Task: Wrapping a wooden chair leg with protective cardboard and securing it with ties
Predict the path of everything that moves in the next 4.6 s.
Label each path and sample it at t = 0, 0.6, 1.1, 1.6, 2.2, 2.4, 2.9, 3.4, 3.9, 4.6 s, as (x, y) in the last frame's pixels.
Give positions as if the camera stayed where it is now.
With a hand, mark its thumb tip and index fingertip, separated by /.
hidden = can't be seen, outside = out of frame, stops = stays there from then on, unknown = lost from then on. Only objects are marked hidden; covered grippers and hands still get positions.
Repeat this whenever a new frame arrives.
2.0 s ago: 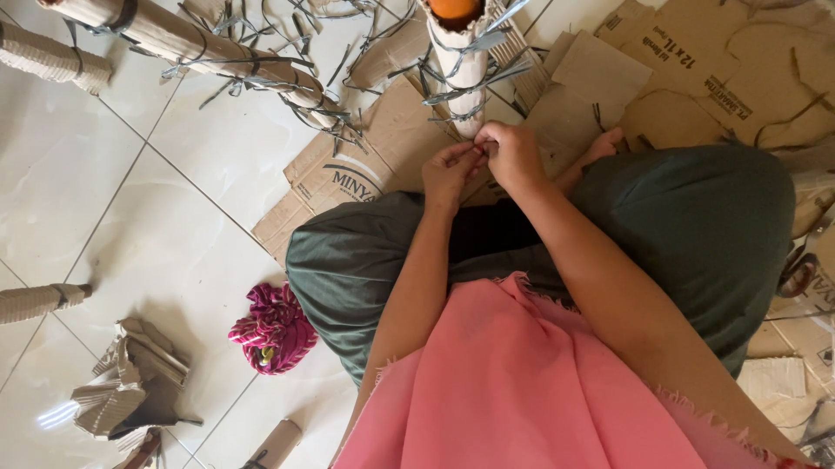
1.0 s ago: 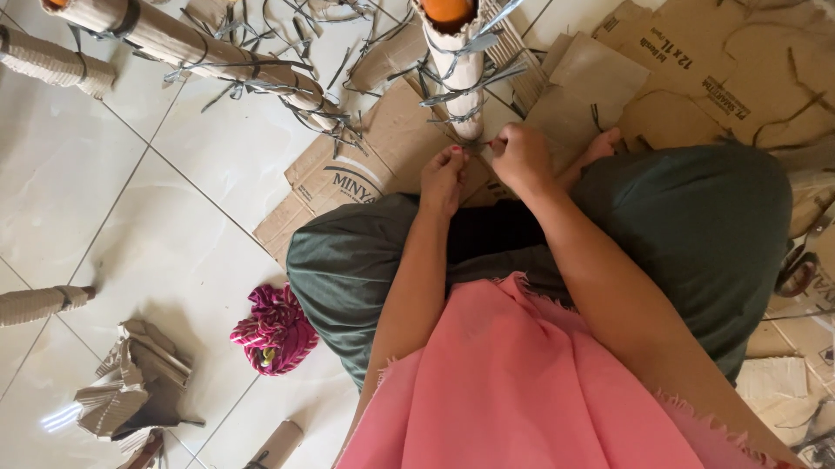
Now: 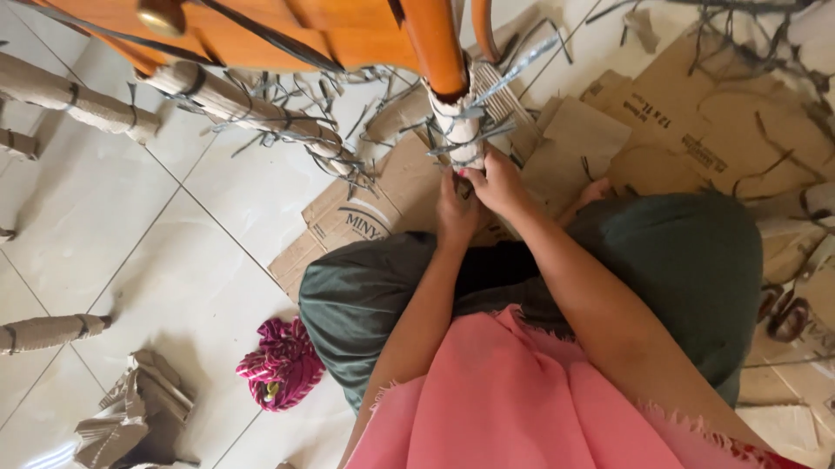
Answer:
orange wooden cabinet with curved legs: (287, 33) (268, 12) (197, 47) (151, 52) (238, 15) (205, 5) (194, 19) (188, 53) (165, 71) (246, 24)
left hand: (479, 190)/(453, 165) (460, 186)/(450, 177) (378, 221)/(371, 219) (367, 225)/(370, 237) (386, 231)/(374, 224) (385, 215)/(357, 213) (363, 209)/(354, 210) (334, 204)/(321, 203) (403, 219)/(342, 231) (492, 221)/(466, 193)
right hand: (459, 167)/(474, 150) (446, 178)/(468, 181) (357, 217)/(365, 208) (346, 225)/(356, 211) (370, 234)/(369, 220) (398, 185)/(401, 177) (438, 101)/(441, 94) (443, 138)/(449, 131) (517, 234)/(517, 229) (506, 195)/(509, 185)

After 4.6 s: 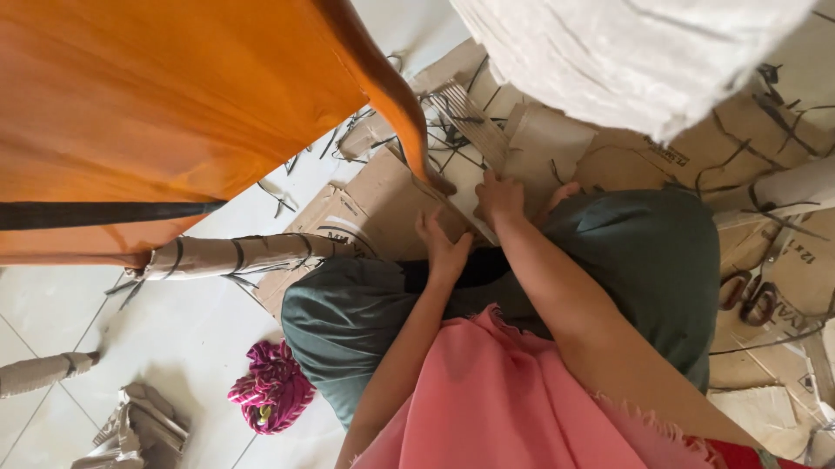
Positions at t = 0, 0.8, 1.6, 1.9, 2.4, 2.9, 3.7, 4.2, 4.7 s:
brown cardboard wrapping sheet: (535, 159) (496, 187) (506, 216) (504, 220) (492, 201) (497, 219) (441, 227) (433, 146) (424, 142)
left hand: (467, 232)/(441, 206) (480, 234)/(457, 215) (490, 240)/(496, 223) (489, 244)/(499, 228) (471, 235)/(477, 218) (486, 247)/(490, 234) (401, 230)/(354, 215) (392, 167)/(382, 160) (393, 146)/(378, 141)
right hand: (482, 203)/(485, 193) (442, 210)/(449, 197) (463, 148)/(465, 133) (447, 149)/(448, 127) (493, 147)/(489, 154) (529, 204)/(504, 199) (455, 204)/(471, 211) (451, 139)/(453, 128) (427, 160)/(472, 111)

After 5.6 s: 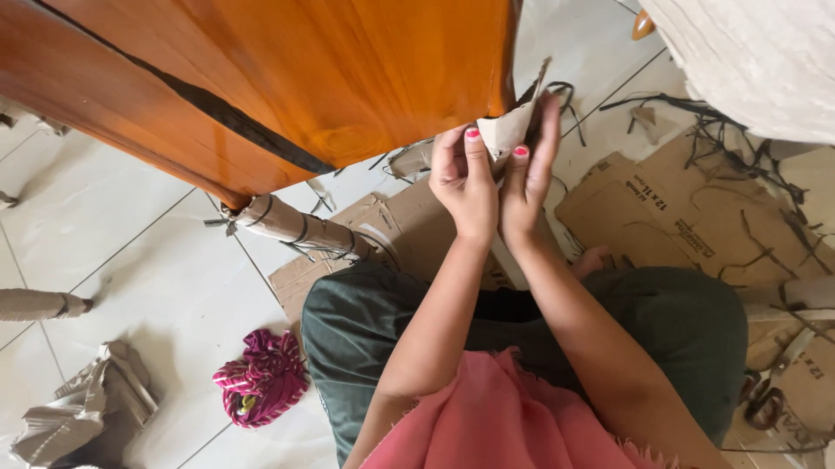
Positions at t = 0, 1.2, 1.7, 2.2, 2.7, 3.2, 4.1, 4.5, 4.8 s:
brown cardboard wrapping sheet: (502, 146) (491, 163) (495, 169) stops
dark gray plastic tie: hidden hidden (548, 86) (599, 86) (576, 102) (558, 121) (532, 93) (544, 125) (531, 119)
left hand: (471, 135)/(467, 123) (483, 124)/(484, 118) (484, 133)/(490, 132) (482, 133)/(489, 136) (482, 135)/(490, 134) (481, 128)/(488, 129) (483, 134)/(484, 118) (483, 133)/(485, 125) (486, 126)/(477, 126)
right hand: (523, 148)/(556, 100) (521, 145)/(503, 112) (565, 99)/(569, 74) (597, 124)/(604, 54) (593, 150)/(591, 85) (552, 133)/(561, 124) (539, 109)/(528, 120) (583, 175)/(568, 171) (518, 152)/(554, 114)

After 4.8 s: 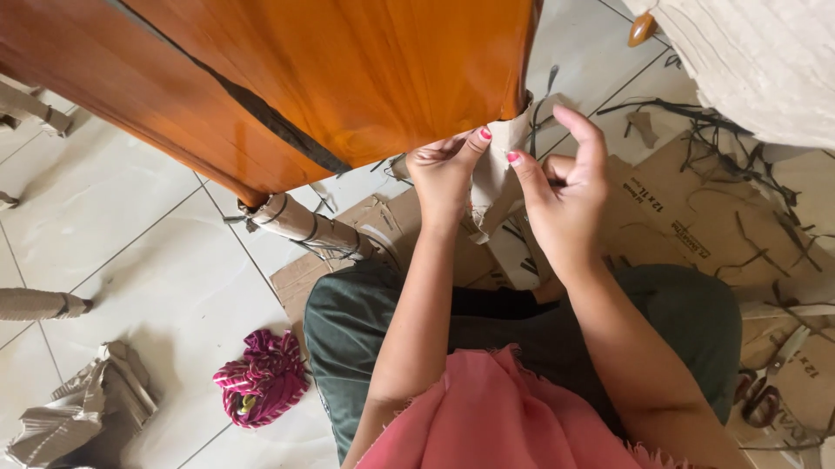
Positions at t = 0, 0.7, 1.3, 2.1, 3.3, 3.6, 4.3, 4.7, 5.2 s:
brown cardboard wrapping sheet: (497, 172) (491, 168) (477, 168) (509, 177) (534, 198) (519, 193) stops
dark gray plastic tie: (535, 120) (518, 140) (513, 146) (517, 166) (535, 171) (524, 172) (521, 149) (518, 154) (506, 155)
left hand: (492, 126)/(482, 127) (469, 130)/(465, 141) (432, 142)/(445, 151) (494, 160)/(502, 139) (529, 150)/(537, 146) (527, 157)/(537, 155) (518, 153)/(523, 162) (511, 145)/(518, 132) (512, 149)/(519, 138)
right hand: (524, 151)/(559, 115) (487, 128)/(510, 103) (497, 119)/(519, 104) (529, 124)/(510, 108) (531, 193)/(538, 205) (521, 173)/(514, 194) (582, 144)/(565, 165) (526, 165)/(528, 156) (535, 158)/(521, 152)

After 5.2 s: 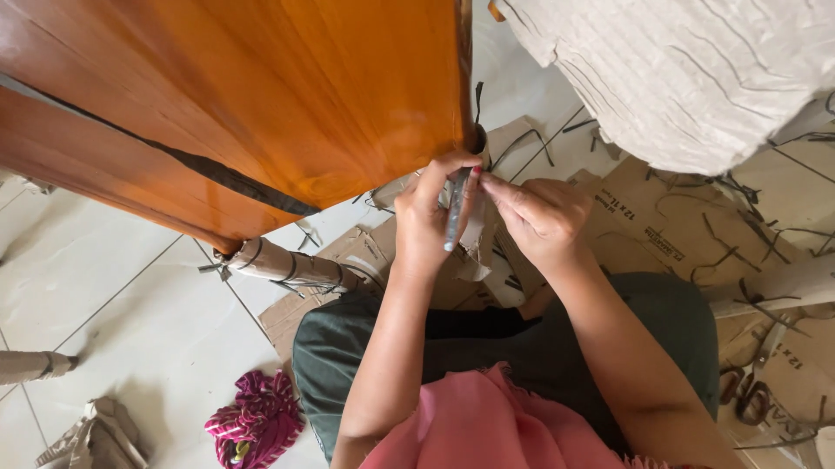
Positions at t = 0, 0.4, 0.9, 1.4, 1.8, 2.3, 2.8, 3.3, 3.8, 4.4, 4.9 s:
dark gray plastic tie: (470, 179) (464, 188) (464, 190) (455, 190) (454, 191) (456, 178) (464, 186) (456, 175) (459, 170) (463, 174) (473, 168)
left hand: (475, 173)/(479, 163) (477, 195)/(460, 168) (470, 187)/(430, 172) (455, 193)/(408, 183) (428, 192)/(414, 191) (424, 182)/(410, 195) (426, 206)/(436, 213) (398, 204)/(390, 204) (397, 183)/(386, 182) (462, 186)/(462, 184) (476, 174)/(483, 168)
right hand: (498, 179)/(484, 175) (492, 180)/(490, 179) (483, 198)/(483, 195) (473, 198)/(473, 196) (478, 195)/(477, 198) (516, 188)/(511, 208) (502, 168)/(504, 178) (497, 179)/(504, 194) (498, 154)/(503, 173) (514, 167)/(502, 182) (510, 180)/(499, 197)

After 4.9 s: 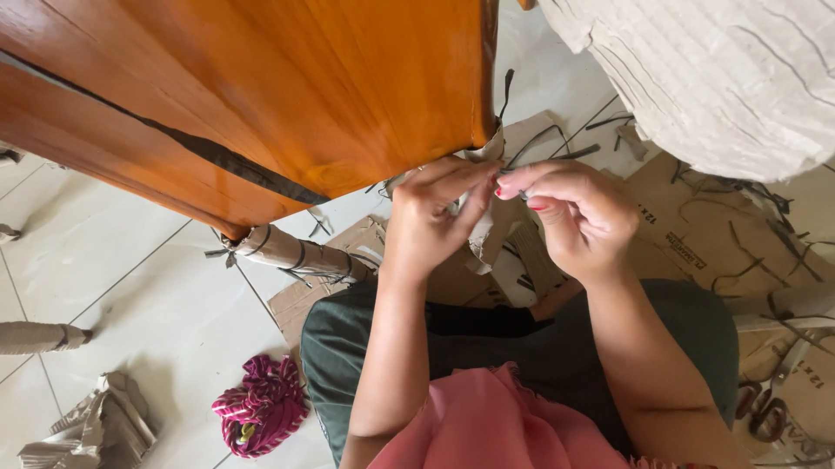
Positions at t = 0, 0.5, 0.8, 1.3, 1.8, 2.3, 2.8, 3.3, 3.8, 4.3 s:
dark gray plastic tie: (501, 176) (493, 173) (493, 177) (492, 184) (486, 181) (487, 165) (496, 186) stops
left hand: (497, 175)/(505, 169) (488, 163)/(493, 158) (484, 180)/(498, 189) (491, 193)/(498, 197) (486, 190)/(492, 199) (423, 175)/(420, 185) (449, 238)/(428, 220) (493, 297)/(490, 284) (538, 310)/(549, 306) (718, 381)/(736, 389)
right hand: (533, 185)/(521, 201) (501, 178)/(506, 175) (500, 167)/(503, 159) (494, 166)/(499, 167) (502, 178)/(489, 170) (568, 129)/(557, 137) (598, 152)/(587, 148) (556, 251)/(562, 244) (548, 260)/(545, 260) (719, 359)/(715, 348)

